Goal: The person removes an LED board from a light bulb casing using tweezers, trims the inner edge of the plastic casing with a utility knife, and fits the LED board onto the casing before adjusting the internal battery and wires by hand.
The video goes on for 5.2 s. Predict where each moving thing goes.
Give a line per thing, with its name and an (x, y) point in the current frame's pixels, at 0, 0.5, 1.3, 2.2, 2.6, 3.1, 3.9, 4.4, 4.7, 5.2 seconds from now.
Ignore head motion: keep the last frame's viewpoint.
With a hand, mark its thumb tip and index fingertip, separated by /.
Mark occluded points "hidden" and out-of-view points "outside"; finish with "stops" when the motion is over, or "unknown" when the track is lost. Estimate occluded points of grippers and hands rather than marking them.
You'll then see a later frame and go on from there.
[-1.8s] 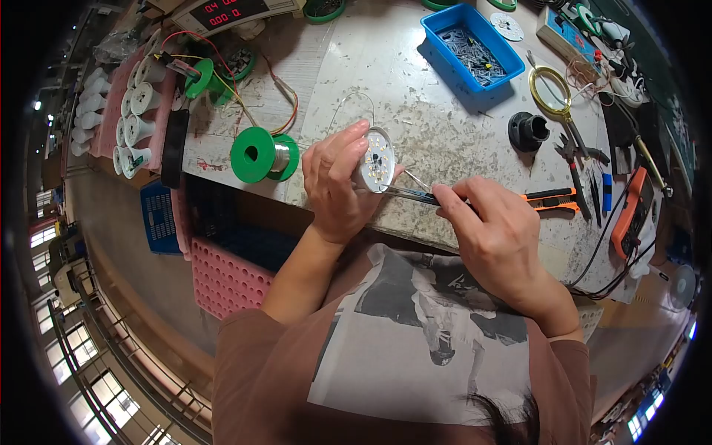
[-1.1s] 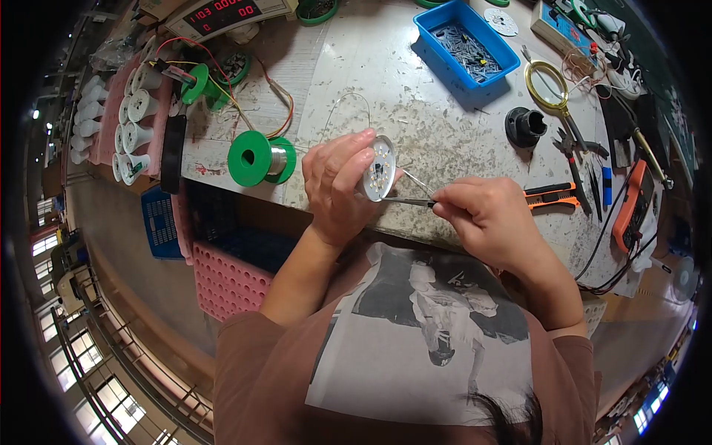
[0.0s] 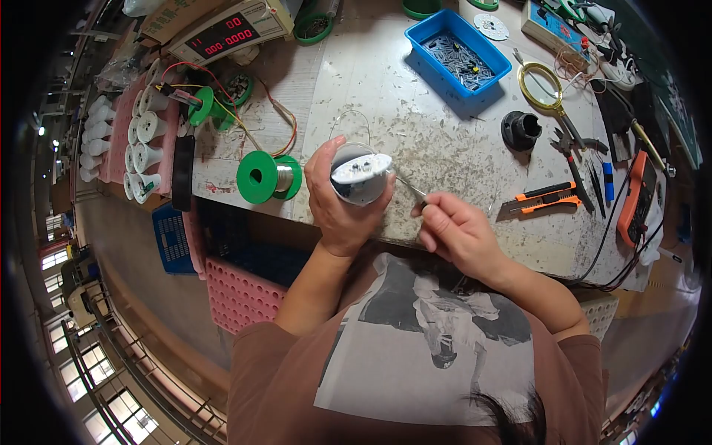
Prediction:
white plastic bulb casing: (358, 185) (364, 173) (386, 215) (395, 233) stops
round LED board: (362, 168) (376, 149) (441, 133) stops
black tweezers: (416, 192) (459, 164) hidden (475, 167) stops
orange and black utility knife: (542, 199) (542, 199) (542, 199) (527, 209) (455, 226) (451, 244) (444, 241) (440, 240) (441, 237) (443, 231)
left hand: (384, 176)/(327, 140) (397, 187)/(340, 126) (406, 258)/(382, 187) (411, 256)/(393, 197) (403, 256)/(403, 200) (407, 261)/(406, 207) (414, 266)/(401, 202) stops
right hand: (421, 214)/(411, 226) (462, 177)/(458, 159) (463, 154)/(469, 124) (523, 219)/(525, 195) (449, 242)/(434, 216) (442, 260)/(429, 231) (439, 259)/(422, 229) (433, 261)/(416, 224) (435, 255)/(417, 220) (440, 248)/(419, 217)

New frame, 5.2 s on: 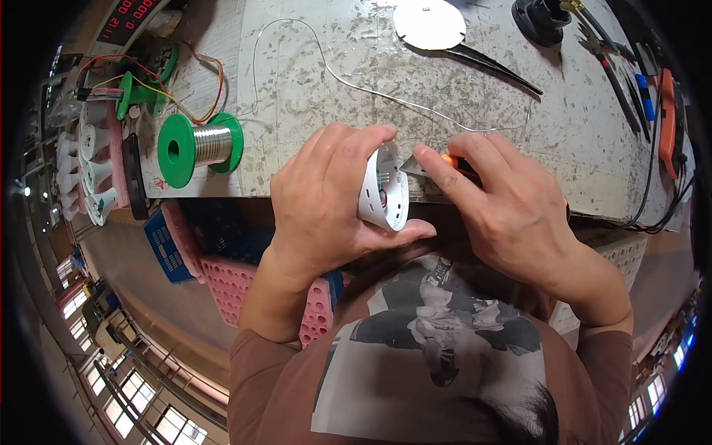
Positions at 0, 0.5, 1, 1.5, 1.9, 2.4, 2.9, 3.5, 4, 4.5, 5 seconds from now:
orange and black utility knife: (467, 169) (469, 176) (469, 173) (474, 168) (473, 178) (475, 175) (480, 172) (476, 168) (475, 166) (484, 172) (495, 203)
left hand: (429, 228)/(387, 128) (428, 226)/(386, 127) (430, 234)/(390, 132) (434, 231)/(381, 142) (436, 226)/(383, 137) (435, 216)/(393, 140) (436, 225)/(384, 135) (436, 216)/(392, 135) (437, 225)/(384, 142) (437, 222)/(396, 139) (438, 218)/(392, 141)
right hand: (465, 198)/(425, 151) (473, 201)/(429, 157) (472, 199)/(426, 165) (466, 196)/(425, 158) (462, 197)/(433, 155) (465, 195)/(431, 163) (466, 196)/(427, 171) (471, 190)/(431, 154) (468, 185)/(432, 160) (469, 193)/(440, 169) (439, 230)/(435, 201)

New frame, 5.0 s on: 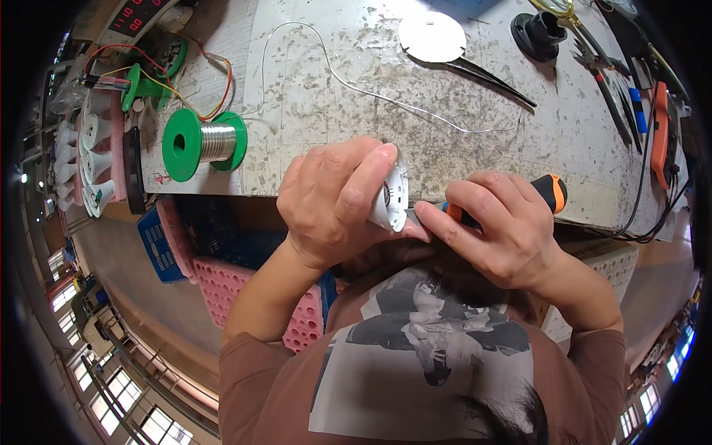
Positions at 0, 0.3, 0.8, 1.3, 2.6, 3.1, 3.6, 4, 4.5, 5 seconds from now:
white plastic bulb casing: (389, 198) (391, 195) (388, 192) (390, 191) (390, 186) (388, 177) (398, 188) (395, 185) (397, 176) (381, 263)
orange and black utility knife: (487, 206) (487, 204) (486, 204) (485, 214) (490, 193) (493, 186) (497, 169) (503, 184) (502, 191) (495, 196)
left hand: (433, 221)/(394, 145) (432, 215)/(393, 146) (422, 200)/(392, 144) (404, 183)/(387, 152) (428, 213)/(384, 129) (427, 223)/(388, 118) (431, 243)/(401, 130) (426, 227)/(400, 123) (434, 217)/(406, 118) (412, 302)/(399, 211)
right hand: (434, 233)/(431, 204) (435, 234)/(428, 208) (447, 232)/(433, 206) (453, 242)/(429, 212) (442, 212)/(429, 193) (447, 213)/(437, 191) (455, 189)/(445, 161) (470, 214)/(453, 181) (469, 221)/(448, 192) (460, 228)/(449, 198)

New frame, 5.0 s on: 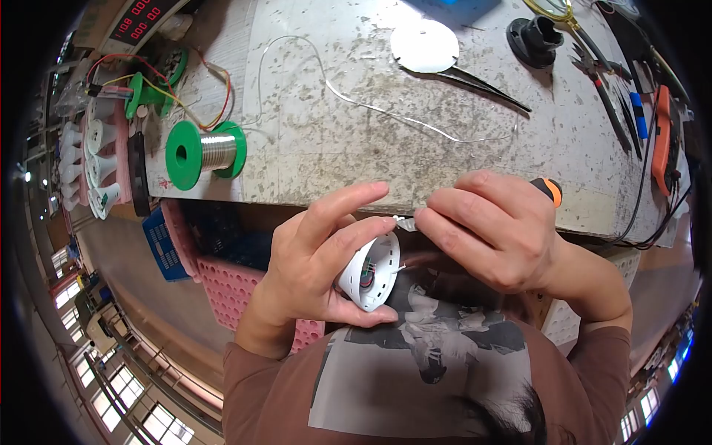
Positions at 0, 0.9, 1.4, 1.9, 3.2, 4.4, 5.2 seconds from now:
white plastic bulb casing: (370, 270) (289, 268) (368, 205) (377, 203) (377, 207) (379, 201) (377, 194)
orange and black utility knife: (482, 208) (412, 196) (491, 190) (479, 218) (477, 223) (483, 210) (485, 202)
left hand: (401, 308)/(388, 222) (323, 294)/(288, 233) (402, 260)/(363, 145) (420, 241)/(392, 176) (420, 245)/(389, 172) (420, 242)/(379, 147) (414, 234)/(380, 140)
right hand: (448, 239)/(435, 210) (389, 202)/(364, 190) (463, 209)/(444, 185) (438, 248)/(427, 220) (421, 243)/(428, 223) (437, 236)/(427, 209) (439, 219)/(424, 202)

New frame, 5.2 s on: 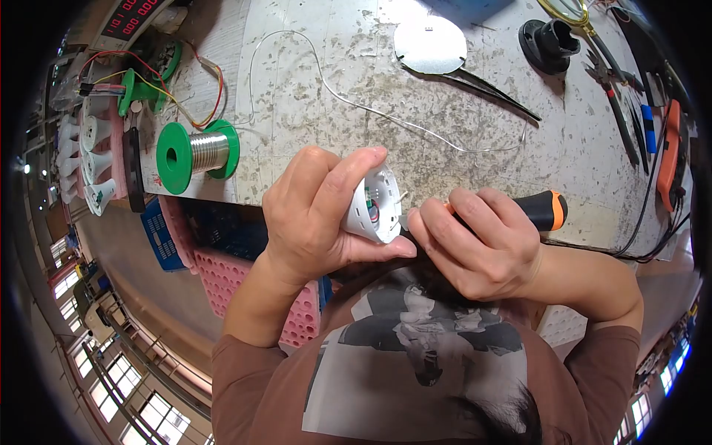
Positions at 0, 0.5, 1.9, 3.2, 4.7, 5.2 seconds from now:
white plastic bulb casing: (374, 205) (378, 204) (360, 206) (224, 272) (380, 213) (379, 212)
orange and black utility knife: (487, 216) (488, 216) (506, 197) (489, 151) (486, 228) (482, 228)
left hand: (412, 246)/(378, 148) (421, 256)/(381, 147) (405, 249)/(345, 147) (196, 338)/(200, 216) (416, 229)/(372, 186) (402, 210)/(378, 196)
right hand: (438, 231)/(423, 213) (443, 241)/(426, 218) (474, 216)/(456, 183) (377, 180)/(358, 174) (460, 250)/(440, 224) (462, 250)/(436, 228)

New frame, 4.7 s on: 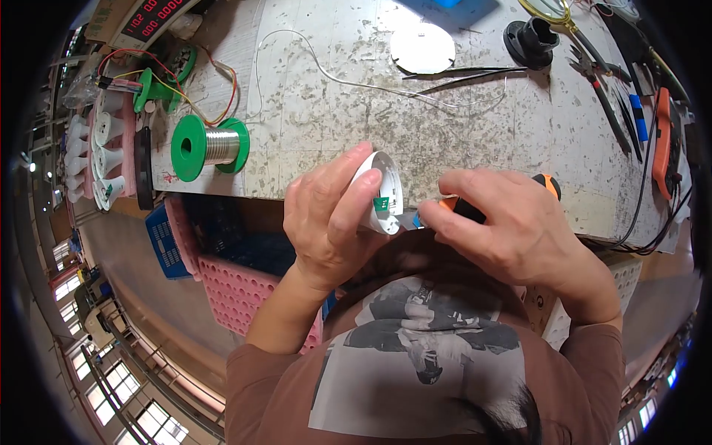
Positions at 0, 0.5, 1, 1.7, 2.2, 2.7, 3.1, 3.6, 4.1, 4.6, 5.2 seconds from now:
white plastic bulb casing: (378, 196) (377, 194) (379, 190) (373, 177) (377, 193) (374, 188) (376, 191) (377, 192) (376, 186) stops
orange and black utility knife: (478, 208) (476, 210) (478, 204) (480, 193) (482, 208) (480, 209) (481, 201) (481, 215) (488, 206) (488, 204) (502, 163)
left hand: (413, 214)/(370, 166) (400, 196)/(375, 173) (411, 207)/(367, 147) (405, 214)/(370, 124) (408, 228)/(386, 140) (403, 224)/(388, 139) (406, 232)/(391, 140) (405, 236)/(384, 141) (405, 234)/(382, 136) (406, 232)/(388, 139) (408, 235)/(387, 135)
right hand: (455, 231)/(434, 205) (458, 234)/(432, 210) (451, 231)/(430, 202) (443, 216)/(427, 187) (450, 236)/(433, 208) (448, 230)/(428, 199) (461, 224)/(436, 189) (448, 240)/(430, 208) (448, 228)/(428, 195) (448, 232)/(429, 199) (481, 178)/(463, 139)

